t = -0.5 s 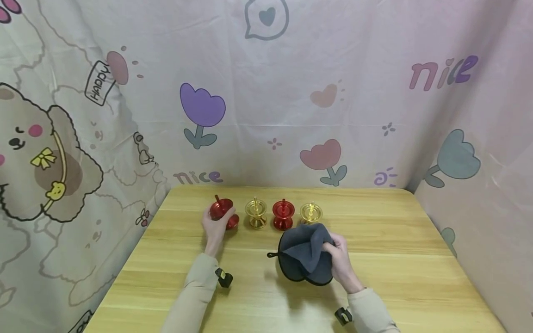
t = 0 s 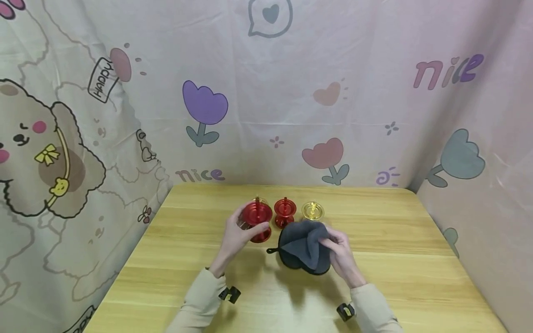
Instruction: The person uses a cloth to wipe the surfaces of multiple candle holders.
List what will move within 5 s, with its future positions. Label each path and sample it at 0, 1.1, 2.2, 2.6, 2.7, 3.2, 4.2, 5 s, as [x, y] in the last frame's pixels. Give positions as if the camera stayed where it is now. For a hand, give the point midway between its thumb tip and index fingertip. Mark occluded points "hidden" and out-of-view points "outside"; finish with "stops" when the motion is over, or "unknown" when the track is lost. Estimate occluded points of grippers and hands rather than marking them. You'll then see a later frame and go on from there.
red metal candle holder: [258, 220] [288, 235] [285, 242] [285, 248] [286, 244] [286, 246] [286, 248] [283, 235]
left hand: [256, 215] [288, 226] [288, 230] [290, 233] [291, 231] [287, 231] [291, 234] [279, 224]
right hand: [312, 235] [292, 230] [292, 231] [292, 237] [295, 235] [294, 231] [291, 234] [292, 241]

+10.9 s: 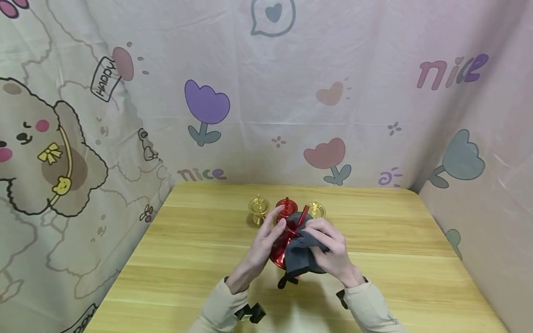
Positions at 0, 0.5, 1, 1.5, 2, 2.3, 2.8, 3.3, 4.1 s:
red metal candle holder: [286, 240] [296, 234] [294, 231] [292, 229] stops
dark gray cleaning cloth: [303, 250] [312, 241] [312, 238] [307, 239] stops
left hand: [280, 214] [289, 237] [289, 236] [287, 234] stops
right hand: [299, 237] [308, 231] [307, 222] [297, 234] [296, 237] [300, 234] stops

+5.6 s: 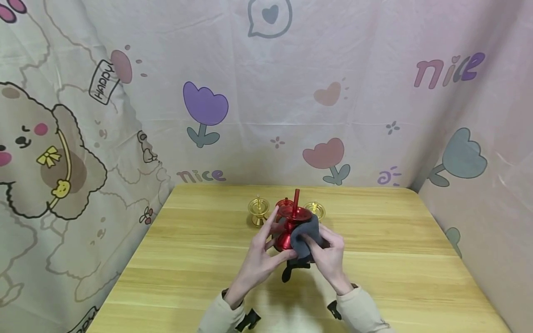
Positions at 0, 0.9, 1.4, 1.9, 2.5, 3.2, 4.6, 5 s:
right hand: [298, 233] [302, 233] [300, 232] [298, 233] [295, 240] [300, 245] [295, 247] [305, 238]

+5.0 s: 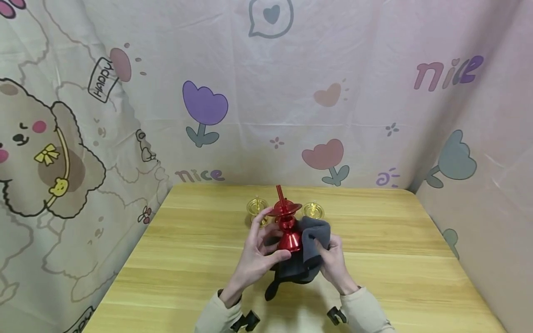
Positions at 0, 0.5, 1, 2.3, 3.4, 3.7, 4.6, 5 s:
right hand: [305, 238] [297, 249] [299, 245] [300, 245] [298, 246] [301, 240] [298, 247] [299, 241]

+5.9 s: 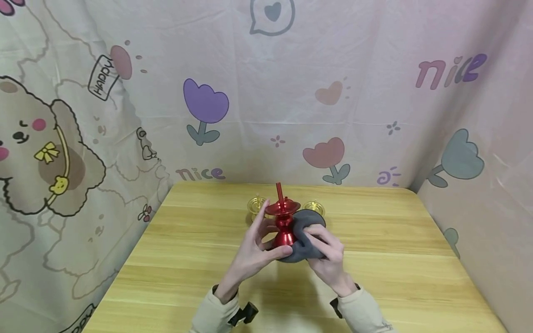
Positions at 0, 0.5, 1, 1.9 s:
red metal candle holder: [284, 222] [286, 220] [278, 232] [246, 228]
dark gray cleaning cloth: [305, 236] [307, 241] [301, 240] [311, 250]
left hand: [276, 223] [274, 221] [273, 223] [239, 219]
right hand: [296, 242] [298, 237] [294, 244] [307, 245]

